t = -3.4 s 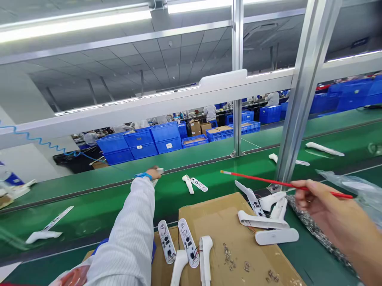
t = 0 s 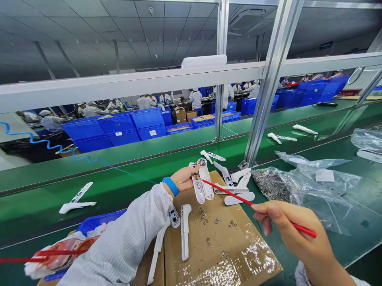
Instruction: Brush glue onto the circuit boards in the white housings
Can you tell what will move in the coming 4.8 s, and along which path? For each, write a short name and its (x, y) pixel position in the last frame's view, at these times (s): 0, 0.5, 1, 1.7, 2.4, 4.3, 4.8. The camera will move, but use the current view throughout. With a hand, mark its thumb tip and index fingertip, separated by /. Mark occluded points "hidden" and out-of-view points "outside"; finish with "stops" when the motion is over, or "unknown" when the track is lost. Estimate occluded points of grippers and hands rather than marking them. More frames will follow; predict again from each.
red-handled glue brush: (258, 207) (267, 211) (230, 186) (202, 167) (202, 171) (215, 166) (225, 160)
white housing with circuit board: (202, 181) (203, 183) (202, 180) (203, 174) (204, 182) (205, 166) (171, 168)
left hand: (201, 167)/(204, 166) (204, 169)/(207, 166) (202, 166)/(207, 166) (198, 156)/(204, 154) (204, 163)/(209, 162) (202, 152)/(205, 152) unknown
right hand: (268, 209)/(253, 212) (275, 211)/(263, 220) unknown

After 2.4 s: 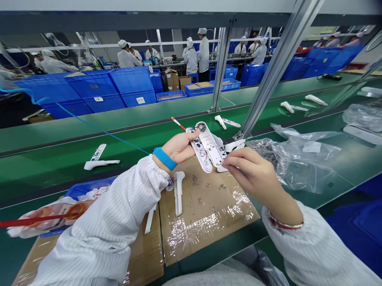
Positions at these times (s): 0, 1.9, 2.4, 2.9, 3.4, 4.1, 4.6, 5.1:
red-handled glue brush: (198, 139) (211, 135) (223, 129) (233, 127) (308, 139) (322, 166) (317, 174) (310, 197)
white housing with circuit board: (205, 147) (203, 133) (162, 134) stops
white housing with circuit board: (100, 159) (100, 159) (100, 159) (118, 129) hidden (210, 112) (206, 113) (196, 127)
left hand: (201, 131)/(206, 129) (198, 120)/(202, 120) unknown
right hand: (229, 167)/(224, 169) (216, 146)/(217, 145) (231, 145)/(227, 143) (255, 152)/(242, 144) (337, 162)/(310, 148) (355, 193)/(353, 179) (323, 190)/(308, 181) (308, 210)/(296, 200)

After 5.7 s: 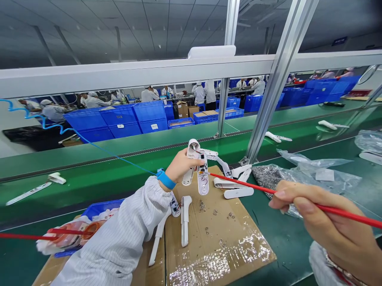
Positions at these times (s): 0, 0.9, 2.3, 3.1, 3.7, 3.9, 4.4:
red-handled glue brush: (295, 199) (209, 166) (199, 172) (209, 167) (205, 167) (206, 168) (209, 165)
white housing with circuit board: (196, 166) (209, 160) (202, 164) (211, 163) (205, 160) (205, 161) (208, 157)
left hand: (206, 161)/(201, 156) (213, 147)/(210, 145) (207, 155)/(204, 153) (216, 152)/(207, 149) (208, 153)/(198, 151) (208, 154)/(198, 152) (210, 147)/(202, 146)
right hand: (293, 199)/(275, 197) (221, 176)/(211, 173) (213, 212)/(211, 216) (220, 186)/(224, 185) (215, 176)/(220, 178) (215, 176)/(221, 178) (227, 162)/(231, 154)

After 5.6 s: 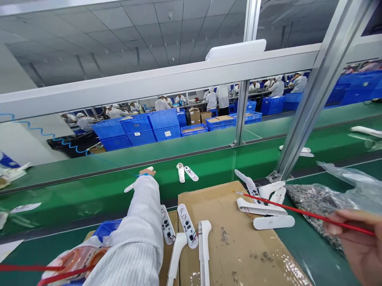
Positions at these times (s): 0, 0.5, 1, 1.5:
red-handled glue brush: hidden (299, 185) (297, 202) (315, 202)
white housing with circuit board: hidden (181, 146) (278, 153) (337, 275)

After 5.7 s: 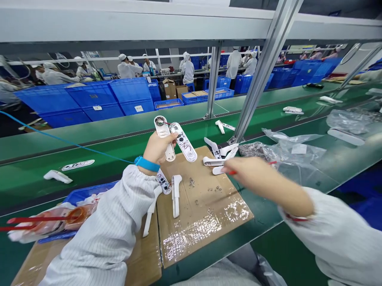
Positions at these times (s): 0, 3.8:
red-handled glue brush: (251, 168) (83, 209)
white housing with circuit board: (174, 140) (211, 133)
right hand: (230, 171)/(232, 176) (77, 204)/(84, 200)

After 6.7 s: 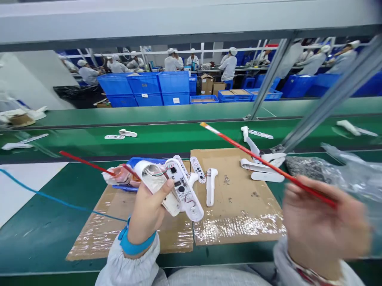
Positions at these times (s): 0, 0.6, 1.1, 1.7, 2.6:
red-handled glue brush: hidden (234, 158) (234, 158) (247, 162) (250, 159)
white housing with circuit board: (171, 186) (239, 155) (241, 155) (249, 155) (249, 156)
left hand: (177, 176)/(168, 170) (250, 147)/(239, 141) (250, 147)/(245, 141) (257, 146)/(255, 143) (249, 145)/(251, 144)

